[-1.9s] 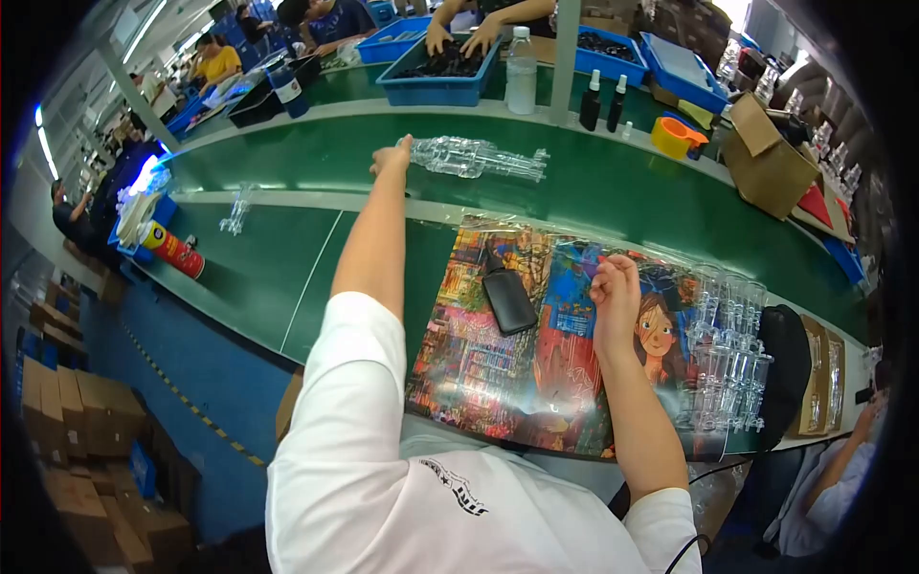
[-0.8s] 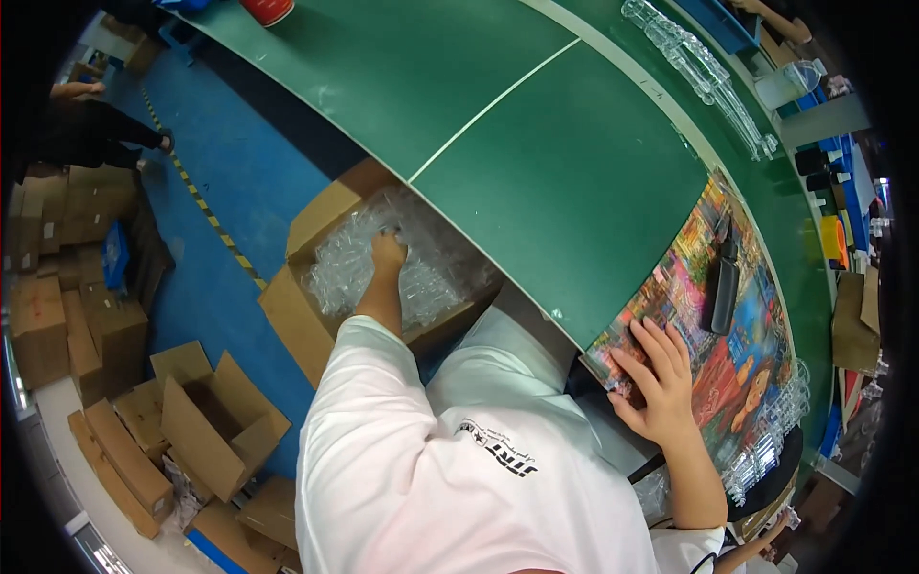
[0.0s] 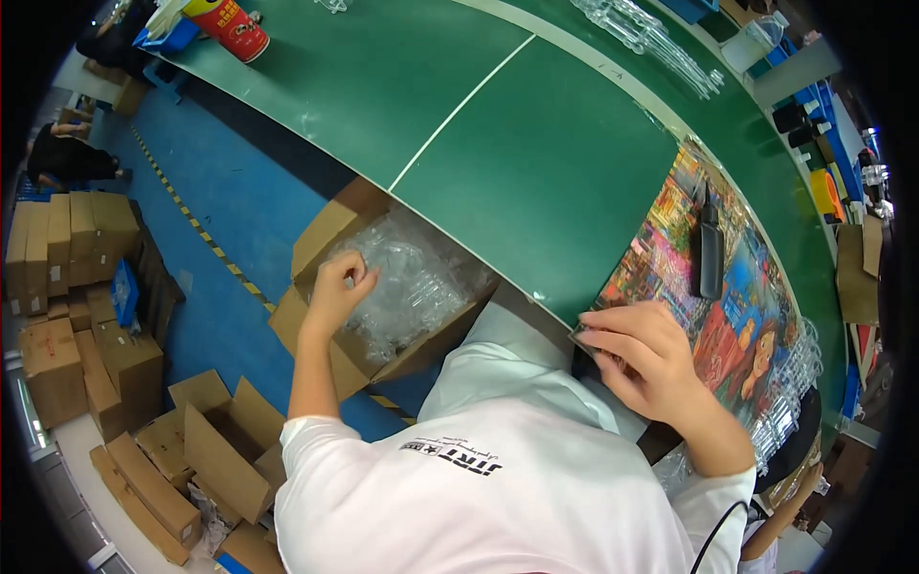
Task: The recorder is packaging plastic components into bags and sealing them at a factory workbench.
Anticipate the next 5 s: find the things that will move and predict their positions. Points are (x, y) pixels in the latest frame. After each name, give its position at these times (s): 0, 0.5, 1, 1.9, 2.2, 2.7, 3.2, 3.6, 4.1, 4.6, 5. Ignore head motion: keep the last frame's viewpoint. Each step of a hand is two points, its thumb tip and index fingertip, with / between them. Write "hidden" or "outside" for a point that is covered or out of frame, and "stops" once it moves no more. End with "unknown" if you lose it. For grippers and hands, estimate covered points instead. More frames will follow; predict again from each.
clear plastic legs part: hidden (474, 327) (526, 304) (638, 138) (606, 113) (592, 134) (490, 35) (417, 9) (382, 3) hidden hidden
bunch of clear plastic bags: hidden (454, 371) (505, 336) (301, 167) (320, 53) (338, 36) (381, 68) (326, 57) (308, 57) hidden hidden
left hand: (375, 274)/(353, 281) (526, 359)/(458, 357) (529, 355)/(497, 241) (274, 107)/(285, 121) (345, 6)/(317, 0) outside (425, 23)/(394, 10) (359, 8)/(333, 2) (337, 3)/outside (331, 245)/(324, 236) (361, 258)/(367, 241)
right hand: (605, 360)/(595, 332) (504, 359)/(495, 330) (565, 317)/(606, 292) (669, 97)/(686, 103) (655, 125)/(659, 108) (636, 158)/(635, 146) (531, 42)/(533, 37) (459, 8)/(460, 4) outside outside (636, 359)/(637, 331)

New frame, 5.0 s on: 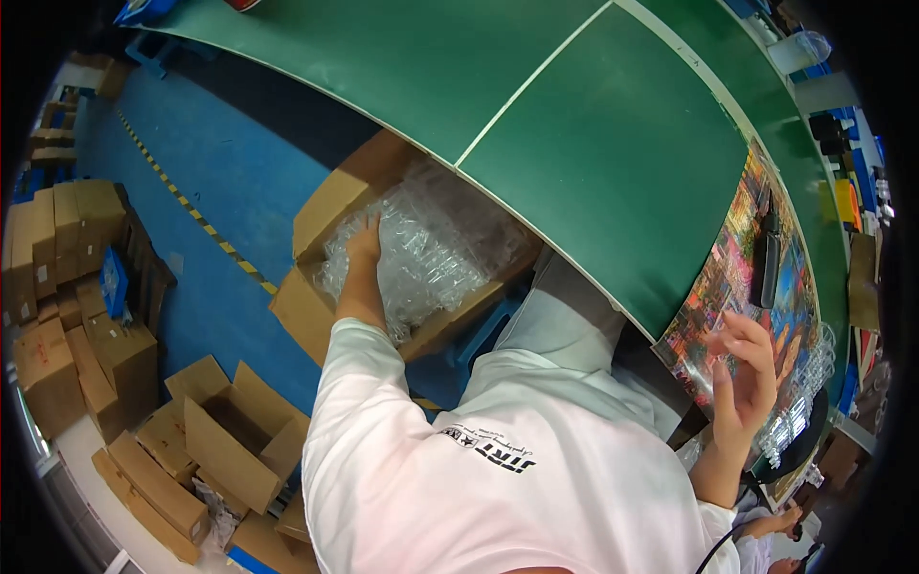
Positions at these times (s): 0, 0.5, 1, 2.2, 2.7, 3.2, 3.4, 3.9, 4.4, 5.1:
clear plastic legs part: hidden hidden (426, 313) (664, 356) outside hidden hidden hidden hidden outside
bunch of clear plastic bags: hidden hidden (402, 361) (552, 332) (278, 232) hidden hidden hidden hidden (483, 309)
left hand: (366, 235)/(372, 216) (362, 251)/(347, 261) (397, 327)/(362, 334) (515, 335)/(463, 303) (254, 260)/(251, 272) (383, 335)/(375, 337) (381, 307)/(369, 299) (364, 290)/(351, 297) (378, 303)/(372, 307) (456, 330)/(453, 322)
right hand: (709, 370)/(718, 346) (674, 349)/(673, 331) (489, 334)/(482, 277) (678, 321)/(667, 285) outside outside outside (754, 307)/(752, 289) (706, 314)/(707, 301) (541, 313)/(561, 294)

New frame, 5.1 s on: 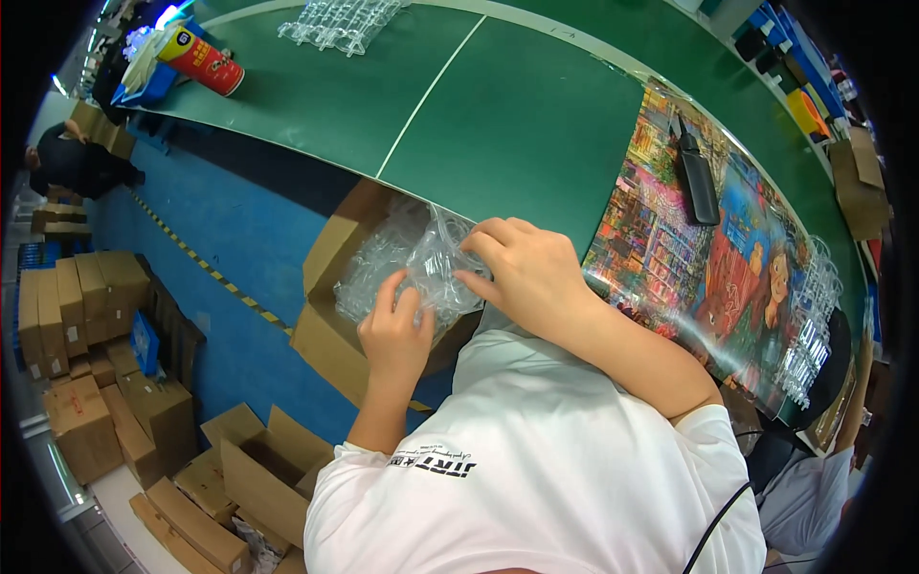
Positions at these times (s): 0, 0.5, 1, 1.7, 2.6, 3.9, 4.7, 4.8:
clear plastic legs part: (438, 265) (406, 279) (425, 42) hidden hidden (420, 28) hidden hidden
clear plastic legs part: hidden hidden hidden hidden (384, 270) (469, 214) (458, 67) hidden
bunch of clear plastic bags: (431, 280) (394, 301) (267, 271) hidden hidden (439, 256) (322, 276) (339, 315)
left hand: (422, 307)/(415, 298) (337, 309)/(318, 279) (278, 287)/(285, 279) (413, 310)/(405, 296) (385, 289)/(385, 280) (451, 280)/(417, 237) (311, 293)/(302, 292) (317, 317)/(317, 310)
right hand: (470, 270)/(484, 252) (464, 265)/(463, 247) (466, 25)/(474, 20) outside (493, 314)/(467, 263) (504, 253)/(507, 221) (489, 7)/(500, 22) (480, 2)/(491, 14)

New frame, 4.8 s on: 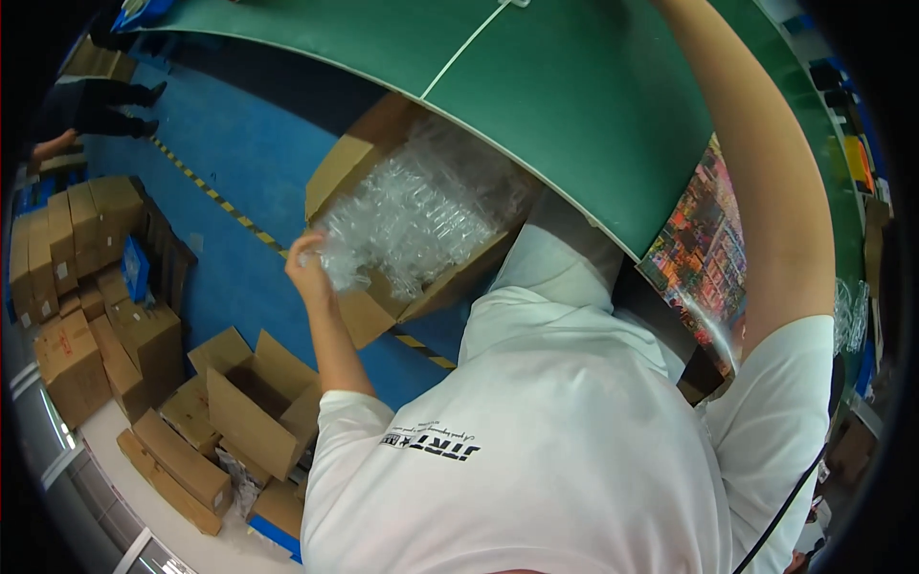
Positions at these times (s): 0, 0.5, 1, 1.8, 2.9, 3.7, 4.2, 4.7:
clear plastic legs part: hidden hidden hidden (345, 214) (673, 405) (612, 500) (611, 455) (705, 429)
bunch of clear plastic bags: (342, 251) hidden hidden (351, 237) (680, 404) (665, 430) hidden hidden
left hand: (317, 252)/(317, 245) (370, 226)/(349, 228) (363, 221)/(357, 224) (351, 233)/(347, 232) (629, 409)/(672, 373) (670, 428)/(667, 431) (655, 421)/(666, 421) (666, 446)/(699, 409)
right hand: outside (710, 55)/(710, 14) (759, 234)/(763, 206) (621, 219)/(604, 193) (669, 444)/(686, 431) (614, 517)/(613, 508) (614, 473)/(613, 462) (699, 460)/(720, 448)

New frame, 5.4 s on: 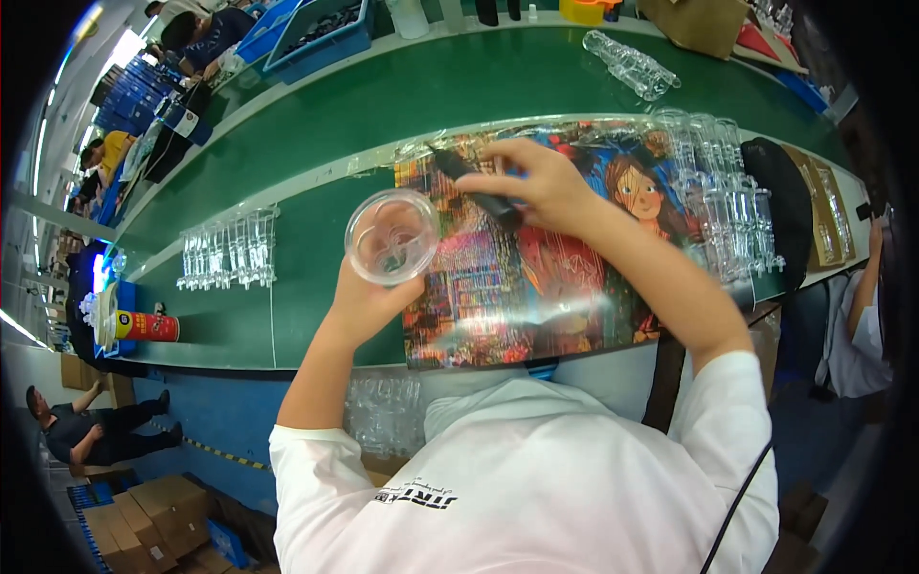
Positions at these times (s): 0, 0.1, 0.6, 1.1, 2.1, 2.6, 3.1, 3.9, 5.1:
clear plastic legs part: (392, 238) (404, 205) (431, 217) (428, 224) (425, 223) (425, 220) (426, 210) (424, 208) (429, 196)
black glue bottle: (485, 194) (537, 153) (602, 171) (586, 201) stops
left hand: (421, 269)/(406, 214) (429, 237)/(412, 184) (459, 244)/(423, 175) (459, 248)/(426, 186) (460, 252)/(422, 183) (454, 258)/(415, 184) (458, 245)/(426, 180) (456, 238)/(428, 178) (438, 231)/(419, 165)
right hand: (503, 195)/(466, 182) (520, 187)/(510, 132) (592, 169)/(579, 121) (552, 233)/(555, 163) stops

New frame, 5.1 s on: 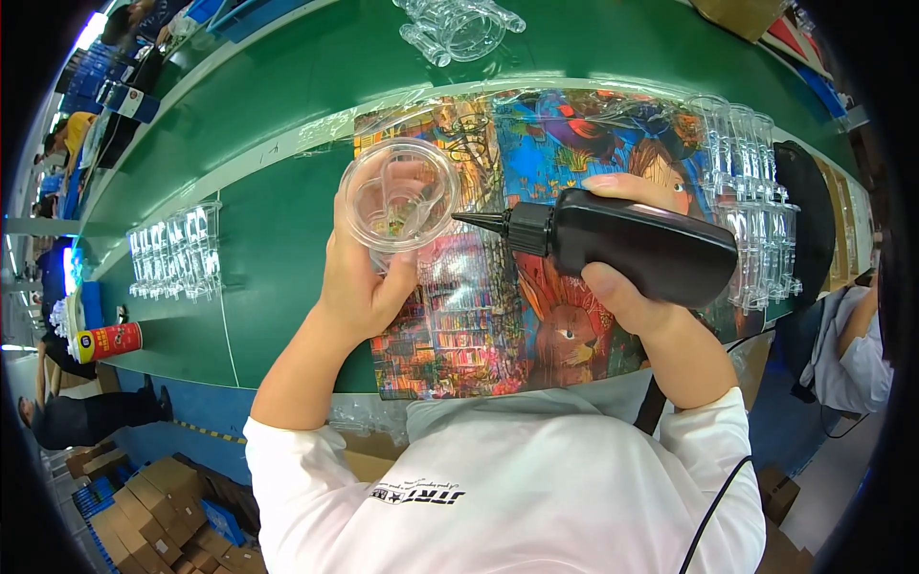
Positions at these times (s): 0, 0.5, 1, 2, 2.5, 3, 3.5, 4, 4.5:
clear plastic legs part: (401, 197) (398, 199) (399, 192) (390, 214) (396, 212) (394, 202) (340, 183) (604, 150) (593, 148)
black glue bottle: (636, 247) (641, 244) (643, 245) (641, 255) (644, 264) (678, 222) (491, 246) stops
clear plastic bear torso: (458, 26) (458, 26) (458, 26) (458, 26) (458, 26) (458, 26) (458, 26) (458, 26) (277, 83)
left hand: (413, 243)/(384, 153) (428, 237)/(379, 144) (422, 243)/(368, 141) (424, 236)/(368, 153) (433, 232)/(363, 144) (429, 225)/(362, 141) (392, 203)/(318, 123) (431, 33)/outside (284, 60)/(243, 74)
right hand: (577, 277)/(596, 185) (581, 270)/(597, 183) (585, 274)/(597, 182) (584, 285)/(598, 192) (584, 294)/(601, 200) (625, 255)/(643, 155) (531, 206)/(486, 177) (563, 194)/(564, 143) (551, 194)/(557, 147)

